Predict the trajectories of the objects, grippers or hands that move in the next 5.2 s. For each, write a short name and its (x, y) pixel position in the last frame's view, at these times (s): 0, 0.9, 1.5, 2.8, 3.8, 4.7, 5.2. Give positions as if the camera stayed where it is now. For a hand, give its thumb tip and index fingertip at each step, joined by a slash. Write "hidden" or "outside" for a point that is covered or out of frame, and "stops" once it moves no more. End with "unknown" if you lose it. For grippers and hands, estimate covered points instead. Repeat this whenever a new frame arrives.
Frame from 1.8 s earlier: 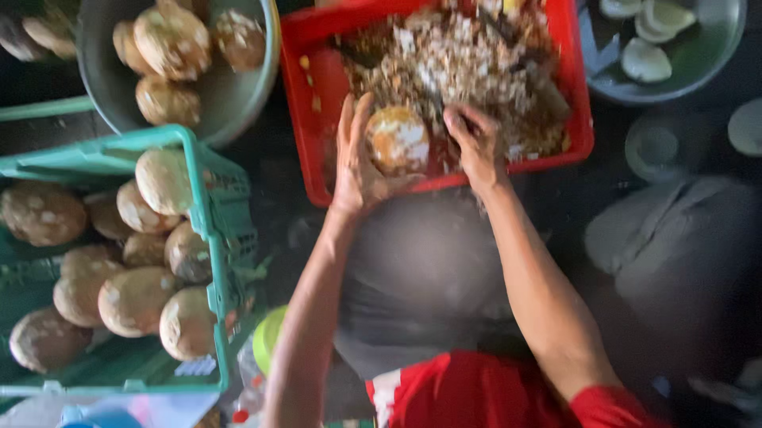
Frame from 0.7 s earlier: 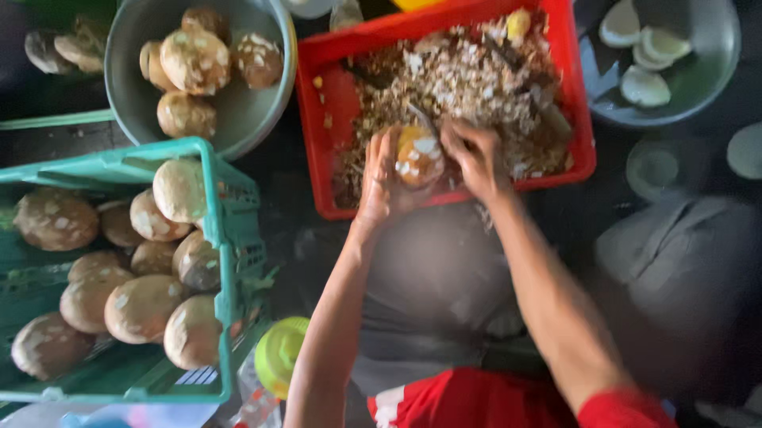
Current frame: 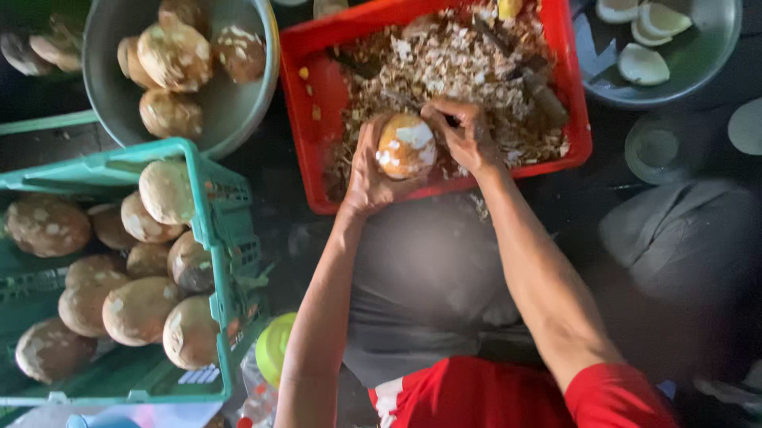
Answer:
small peeling knife: (445, 118) (425, 127) (377, 136) (427, 108) (435, 105) (427, 107) (435, 100)
left hand: (427, 172)/(390, 115) (422, 177)/(384, 120) (434, 164)/(394, 113) (420, 164)/(386, 116) (434, 157)/(373, 112) (428, 160)/(392, 108) (435, 147)/(382, 104)
right hand: (454, 128)/(422, 123) (432, 138)/(431, 125) (404, 140)/(407, 131) (441, 120)/(438, 117) (440, 127)/(439, 123) (436, 122)/(424, 120) (442, 125)/(434, 125)

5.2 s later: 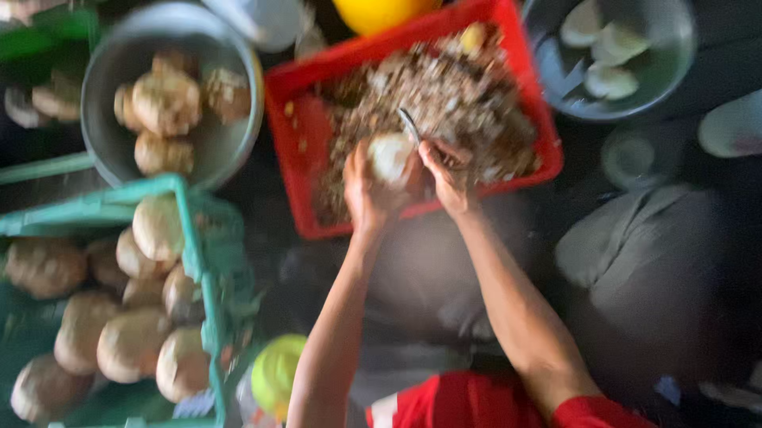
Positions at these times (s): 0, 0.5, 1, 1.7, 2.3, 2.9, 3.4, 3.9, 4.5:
small peeling knife: (413, 130) (385, 155) (415, 128) (382, 157) (412, 135) (410, 134) (398, 139) (384, 145) (429, 137)
left hand: (417, 173)/(363, 136) (421, 178)/(372, 139) (419, 174)/(363, 143) (425, 193)/(390, 143) (423, 192)/(371, 137) (426, 200)/(365, 141) (423, 187)/(381, 146) (427, 184)/(382, 150) (423, 201)/(369, 142)
right hand: (422, 151)/(415, 152) (402, 165)/(400, 152) (426, 145)/(420, 144) (405, 166)/(402, 157) (427, 149)/(425, 144) (432, 148)/(424, 139) (385, 154)/(385, 148) (398, 160)/(401, 154) (441, 147)/(437, 137)

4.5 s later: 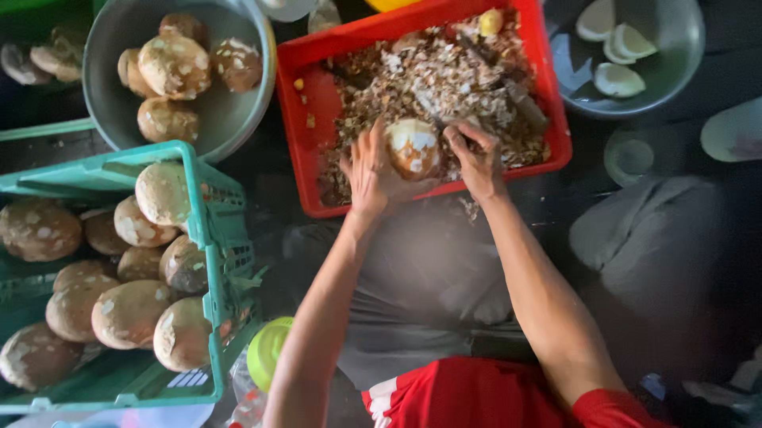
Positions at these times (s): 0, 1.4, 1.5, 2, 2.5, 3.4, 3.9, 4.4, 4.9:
small peeling knife: (438, 121) (430, 107) (431, 105) (443, 127) (442, 108) (435, 113) (430, 115) (447, 108) (432, 115)
left hand: (428, 185)/(379, 121) (433, 155)/(384, 117) (441, 157)/(380, 115) (443, 159)/(393, 125) (441, 160)/(382, 120) (432, 167)/(393, 112) (432, 161)/(386, 118) (433, 159)/(408, 109) (433, 165)/(404, 122)
right hand: (450, 132)/(446, 122) (439, 118)/(438, 124) (438, 124)/(437, 117) (426, 135)/(426, 134) (452, 124)/(448, 118) (421, 137)/(418, 136) (440, 132)/(433, 122) (456, 123)/(452, 122) (420, 138)/(422, 126)

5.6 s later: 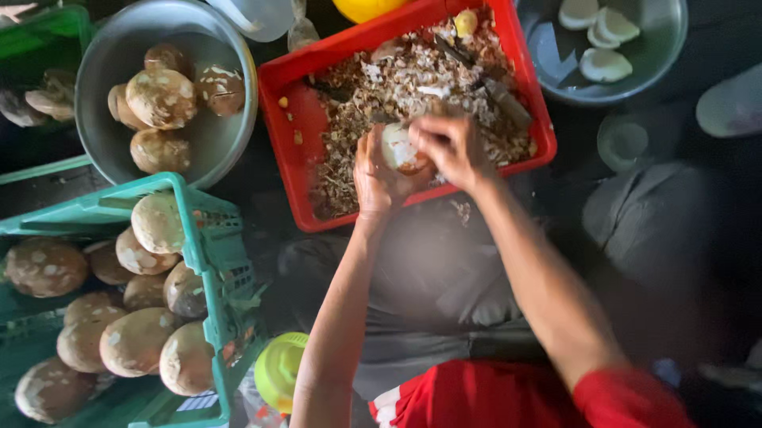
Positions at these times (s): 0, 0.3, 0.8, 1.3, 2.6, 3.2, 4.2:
partly peeled coconut: (405, 149) (402, 139) (408, 144) (404, 151) (395, 147) (401, 152) (391, 160)
small peeling knife: (396, 130) (386, 136) (418, 111) (411, 108) (394, 122) (409, 114) (414, 118)
left hand: (423, 167)/(379, 130) (432, 153)/(379, 112) (429, 163)/(380, 119) (425, 173)/(384, 123) (367, 164)/(381, 124) (423, 159)/(377, 120) (414, 180)/(352, 133)
right hand: (411, 138)/(411, 134) (414, 143)/(412, 135) (431, 128)/(427, 128) (425, 121)/(417, 120) (420, 138)/(421, 137) (419, 133)/(422, 125) (434, 133)/(427, 131)

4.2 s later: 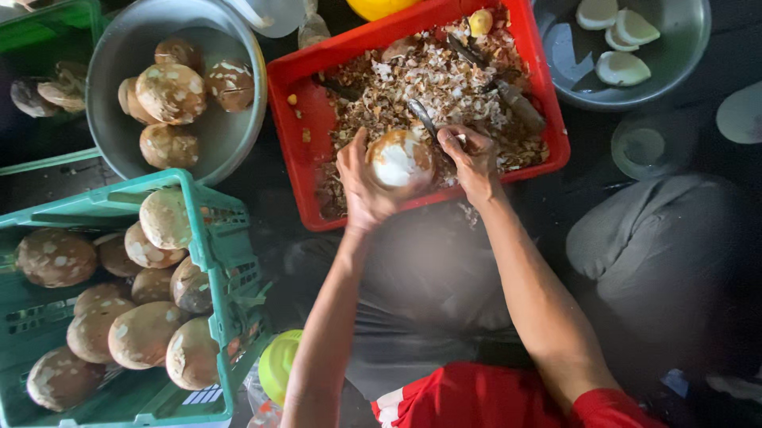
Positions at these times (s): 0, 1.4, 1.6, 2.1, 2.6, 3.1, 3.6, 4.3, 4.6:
partly peeled coconut: (400, 162) (398, 157) (399, 156) (398, 162) (407, 161) (415, 151) (419, 152) (415, 150) (419, 159)
small peeling knife: (425, 119) (370, 126) (381, 120) (407, 128) (387, 144) (439, 118) (400, 134) hidden hidden
left hand: (423, 182)/(361, 133) (423, 177)/(383, 137) (430, 176)/(382, 134) (419, 176)/(368, 123) (425, 173)/(387, 140) (439, 170)/(372, 129) (437, 160)/(399, 125) (439, 157)/(389, 124) (441, 157)/(395, 132)
right hand: (444, 135)/(438, 133) (378, 140)/(380, 142) (396, 132)/(395, 132) (426, 137)/(423, 127) (409, 151)/(410, 142) (444, 124)/(439, 122) (427, 142)/(428, 137) (421, 126)/(422, 116) (427, 137)/(426, 134)

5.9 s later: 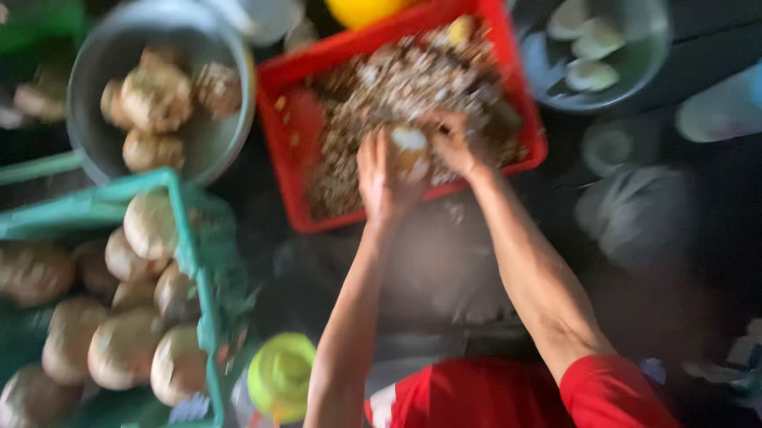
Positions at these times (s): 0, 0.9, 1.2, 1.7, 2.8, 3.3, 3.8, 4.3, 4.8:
partly peeled coconut: (407, 153) (397, 161) (396, 156) (401, 159) (401, 162) (397, 155) (396, 151) (389, 157) (387, 155)
small peeling knife: hidden (431, 115) (372, 153) hidden (378, 135) (365, 145) (402, 127) (432, 106) (356, 146)
left hand: (424, 164)/(385, 128) (417, 184)/(379, 125) (366, 174)/(377, 129) (419, 181)/(374, 139) (420, 180)/(376, 133) (393, 178)/(376, 133) (423, 171)/(378, 128) (417, 169)/(360, 130) (408, 169)/(388, 133)
right hand: (414, 138)/(413, 137) (443, 133)/(439, 130) (404, 164)/(403, 149) (408, 141)/(407, 142) (402, 139)/(399, 130) (394, 146)/(394, 136) (418, 140)/(417, 134) (445, 128)/(440, 125) (383, 149)/(388, 138)

